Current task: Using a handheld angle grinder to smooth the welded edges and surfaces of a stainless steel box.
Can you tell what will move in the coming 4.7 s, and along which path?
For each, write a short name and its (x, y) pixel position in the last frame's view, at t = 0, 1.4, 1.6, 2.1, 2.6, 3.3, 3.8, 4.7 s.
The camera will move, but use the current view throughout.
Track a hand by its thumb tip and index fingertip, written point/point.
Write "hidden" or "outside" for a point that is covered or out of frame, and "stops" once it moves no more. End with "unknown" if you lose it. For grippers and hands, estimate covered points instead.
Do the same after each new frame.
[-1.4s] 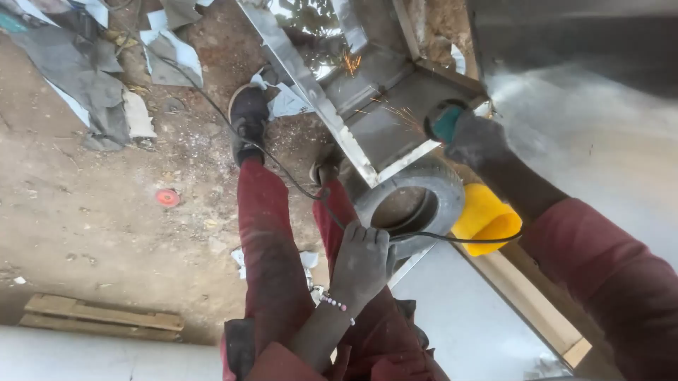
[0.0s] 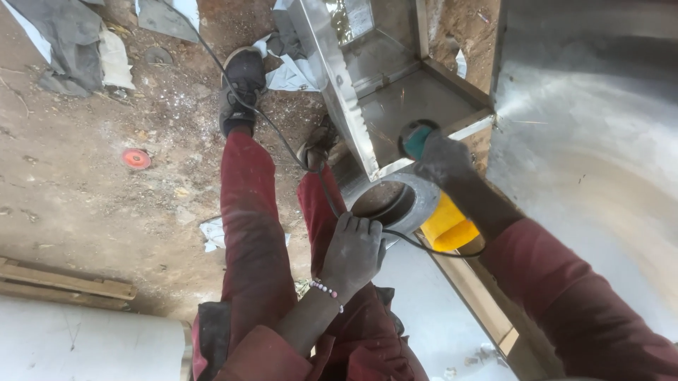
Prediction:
teal angle grinder: (426, 145) (455, 133) (440, 141) (423, 142) (450, 132) (435, 180) (435, 180) (478, 162)
black power cord: (376, 230) (382, 221) (387, 220) (379, 220) (380, 220) (366, 232) stops
left hand: (385, 240)/(373, 230) (392, 233)/(381, 223) (397, 231)/(388, 219) (390, 233)/(380, 221) (390, 233)/(380, 222) (376, 250)/(370, 238) (373, 254)/(367, 244) (380, 251)/(372, 236)
right hand: (416, 169)/(436, 152) (440, 157)/(463, 139) (431, 166)/(455, 141) (414, 160)/(431, 147) (442, 158)/(460, 148) (417, 182)/(446, 174) (418, 182)/(452, 170) (461, 162)/(483, 154)

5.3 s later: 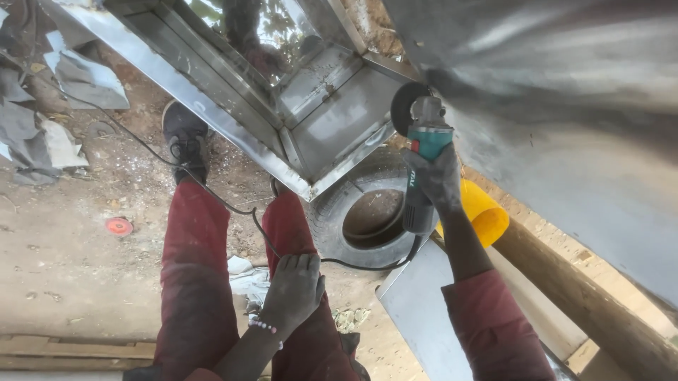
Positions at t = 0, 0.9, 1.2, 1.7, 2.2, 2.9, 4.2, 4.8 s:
teal angle grinder: (427, 150) (423, 143) (432, 165) (426, 159) (418, 168) (426, 168) (421, 108) (411, 100)
black power cord: (302, 260) (292, 261) (300, 260) (292, 261) (291, 262) (297, 268) (315, 242) (322, 234)
left hand: (323, 277)/(316, 261) (313, 276)/(305, 257) (321, 273)/(315, 261) (312, 276)/(305, 262) (312, 276)/(305, 264) (317, 284)/(312, 268) (345, 267)/(331, 237) (351, 258)/(338, 236)
right hand: (406, 151)/(422, 139) (402, 141)/(416, 131) (416, 165)/(422, 157) (407, 161)/(419, 145) (400, 170)/(412, 148) (407, 170)/(432, 157) (393, 125)/(412, 87) (396, 123)/(419, 106)

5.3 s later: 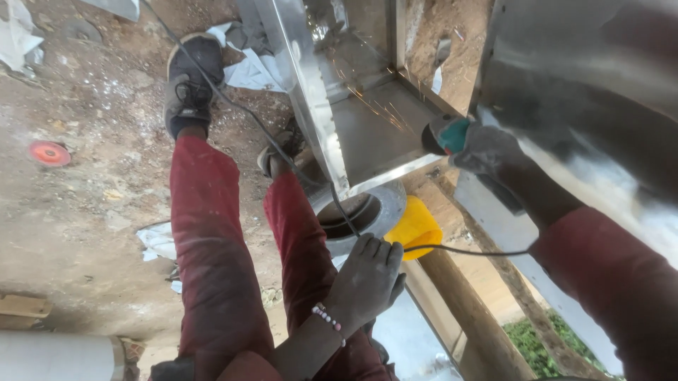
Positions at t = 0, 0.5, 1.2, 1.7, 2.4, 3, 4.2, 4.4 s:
teal angle grinder: (468, 148) (456, 155) (451, 158) (425, 160) (445, 159) (478, 164) (322, 242) (334, 238)
black power cord: (379, 246) (376, 244) (371, 243) (359, 243) (361, 249) (365, 247) (217, 243) (195, 245)
left hand: (408, 275)/(399, 248) (406, 272)/(393, 249) (401, 270)/(389, 250) (388, 270)/(379, 239) (388, 276)/(382, 246) (391, 274)/(385, 246) (245, 259)/(235, 247) (218, 264)/(214, 248)
right hand: (454, 167)/(461, 136) (430, 179)/(451, 152) (439, 178)/(458, 155) (413, 184)/(429, 162) (429, 171)/(447, 154) (454, 172)/(471, 162) (313, 235)/(317, 234) (328, 231)/(328, 229)

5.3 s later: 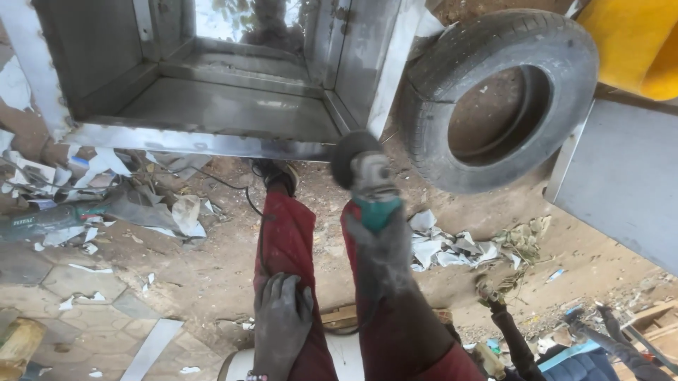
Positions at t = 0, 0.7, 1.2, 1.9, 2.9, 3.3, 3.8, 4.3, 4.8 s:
teal angle grinder: (375, 201) (399, 176) (389, 188) (339, 177) (318, 194) (307, 190) (320, 180) (280, 178) (258, 168)
black power cord: (283, 282) (316, 281) (292, 276) (276, 280) (262, 281) (260, 280) stops
left hand: (304, 291)/(298, 280) (345, 285)/(335, 279) (314, 287)/(310, 273) (292, 289)/(292, 276) (272, 287)/(275, 275) (272, 285)/(276, 273) (272, 280)/(273, 270) stops
right hand: (345, 214)/(373, 205) (380, 186)/(420, 169) (363, 199)/(404, 190) (314, 188)/(356, 182) (289, 205)/(339, 190) (281, 208)/(338, 169) (293, 197)/(338, 180) (256, 195)/(298, 174) (231, 189)/(279, 163)

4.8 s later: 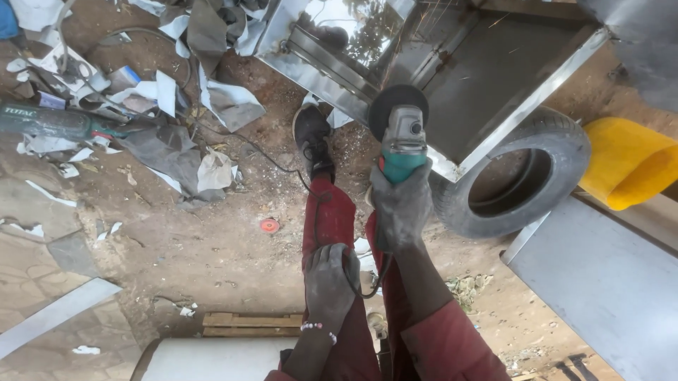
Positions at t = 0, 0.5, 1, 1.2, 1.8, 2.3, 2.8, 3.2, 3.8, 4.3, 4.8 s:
teal angle grinder: (402, 156) (444, 177) (459, 161) (414, 137) (357, 111) (336, 120) (322, 114) (346, 112) (321, 107) (329, 106) (319, 112)
black power cord: (334, 253) (339, 260) (351, 253) (343, 248) (330, 231) (350, 241) (359, 248) stops
left hand: (351, 255)/(346, 249) (359, 252)/(351, 252) (367, 241)/(358, 239) (364, 237)/(354, 239) (350, 229)/(343, 228) (361, 241)/(359, 238) (373, 247)/(373, 244) (373, 247)/(372, 243) (370, 248)/(371, 246) (373, 248)/(372, 247) (375, 251)/(375, 248)
right hand: (372, 164)/(416, 158) (419, 183)/(429, 170) (427, 160)/(434, 135) (379, 146)/(391, 120) (326, 116)/(358, 82) (316, 147)/(354, 109) (297, 139)/(342, 83) (319, 134)/(367, 77) (301, 135)/(328, 94) (309, 134)/(337, 91) (308, 141)/(319, 61)

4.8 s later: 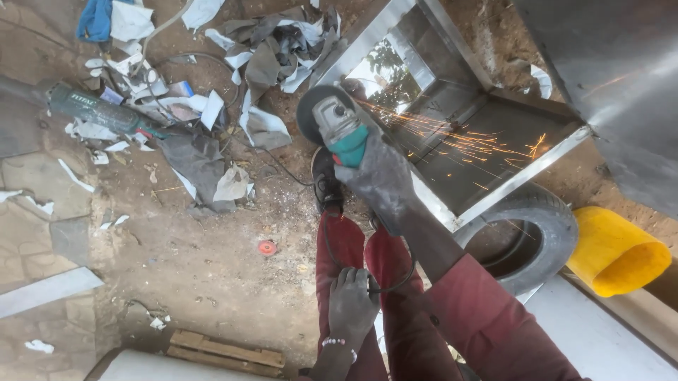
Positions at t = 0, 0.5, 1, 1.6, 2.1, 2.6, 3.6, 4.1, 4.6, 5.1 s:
teal angle grinder: (351, 145) (358, 147) (365, 145) (338, 146) (350, 137) (350, 135) (393, 91) (390, 103) (419, 63) (442, 27)
left hand: (370, 283)/(370, 280) (369, 283)/(369, 284) (369, 280)/(370, 282) (367, 283)/(368, 285) (370, 287)/(367, 283) (365, 283)/(364, 280) (366, 278)/(363, 269) (372, 277)/(370, 270) (373, 276)/(372, 261) (372, 278)/(368, 262)
right hand: (337, 166)/(358, 107) (338, 166)/(370, 132) (346, 169)/(379, 138) (321, 173)/(346, 141) (335, 154)/(368, 124) (331, 155)/(363, 119) (367, 112)/(397, 88) (356, 119)/(390, 97) (397, 84)/(432, 58) (412, 52)/(459, 14)

